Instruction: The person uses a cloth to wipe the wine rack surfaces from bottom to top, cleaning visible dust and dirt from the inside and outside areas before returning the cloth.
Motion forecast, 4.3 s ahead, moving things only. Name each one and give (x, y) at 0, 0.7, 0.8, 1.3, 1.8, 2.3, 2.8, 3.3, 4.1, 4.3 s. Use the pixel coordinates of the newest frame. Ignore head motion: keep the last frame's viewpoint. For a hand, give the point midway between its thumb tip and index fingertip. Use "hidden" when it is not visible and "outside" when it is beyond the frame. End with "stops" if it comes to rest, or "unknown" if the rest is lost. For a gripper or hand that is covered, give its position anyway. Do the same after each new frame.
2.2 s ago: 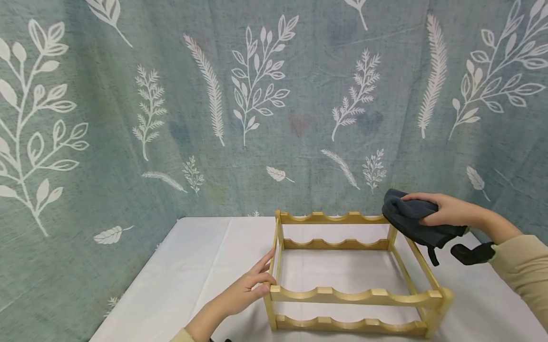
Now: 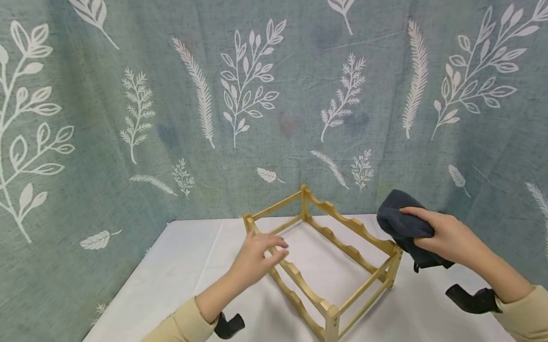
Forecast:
dark gray cloth: (409, 226) (405, 255) (404, 261) (387, 267) (290, 328) (303, 327) hidden hidden (347, 330) (360, 332)
left hand: (279, 249) (302, 305) (290, 295) (267, 280) stops
right hand: (393, 227) (389, 256) (388, 263) (372, 276) outside outside unknown

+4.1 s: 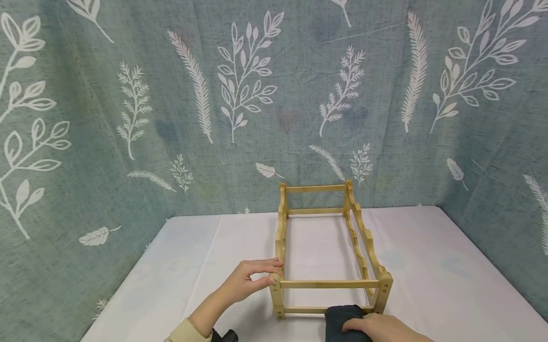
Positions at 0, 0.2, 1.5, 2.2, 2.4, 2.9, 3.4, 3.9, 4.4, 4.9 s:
dark gray cloth: (346, 323) (358, 324) (376, 325) (396, 312) (390, 324) (400, 310) (370, 308) (295, 300) (364, 301) (346, 309)
right hand: outside outside (360, 334) (384, 309) (379, 324) (389, 303) (355, 304) (283, 296) (352, 301) (331, 307)

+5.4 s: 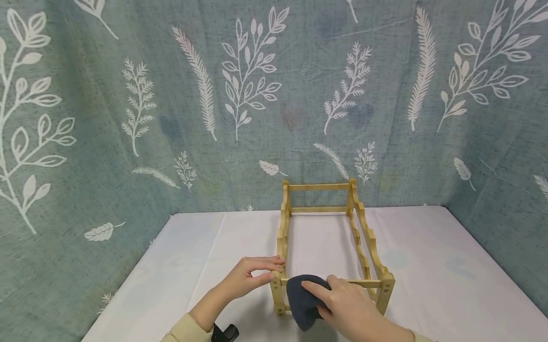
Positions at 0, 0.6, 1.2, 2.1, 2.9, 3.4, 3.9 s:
dark gray cloth: (309, 299) (384, 300) (294, 301) (295, 304) (299, 315) (336, 221) (313, 222)
left hand: (269, 272) (272, 274) (272, 271) (272, 271) (273, 272) (273, 282) (273, 293)
right hand: (300, 296) (370, 300) (280, 296) (280, 296) (288, 308) (314, 209) (298, 214)

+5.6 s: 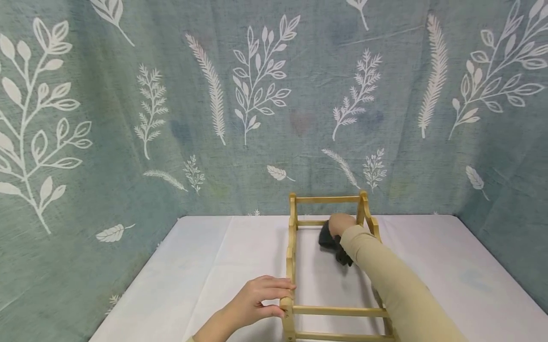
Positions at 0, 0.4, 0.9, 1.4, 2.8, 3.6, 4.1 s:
dark gray cloth: (331, 238) (307, 234) (336, 231) (325, 231) (348, 202) (310, 207) (347, 205)
right hand: (321, 229) (293, 229) (327, 224) (313, 223) (341, 194) (299, 200) (337, 196)

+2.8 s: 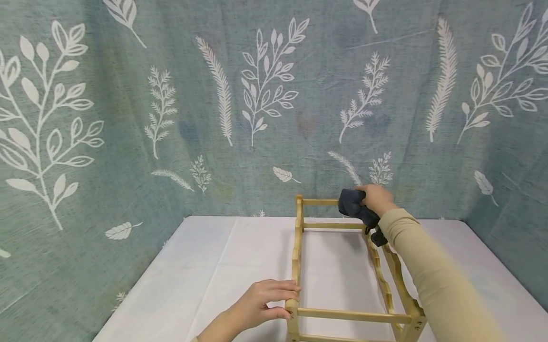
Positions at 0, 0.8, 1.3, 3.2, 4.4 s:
dark gray cloth: (355, 204) (316, 209) (354, 207) hidden (460, 284)
left hand: (285, 308) (285, 308) (285, 308) (288, 303) (271, 287)
right hand: (347, 196) (305, 201) (343, 198) unknown

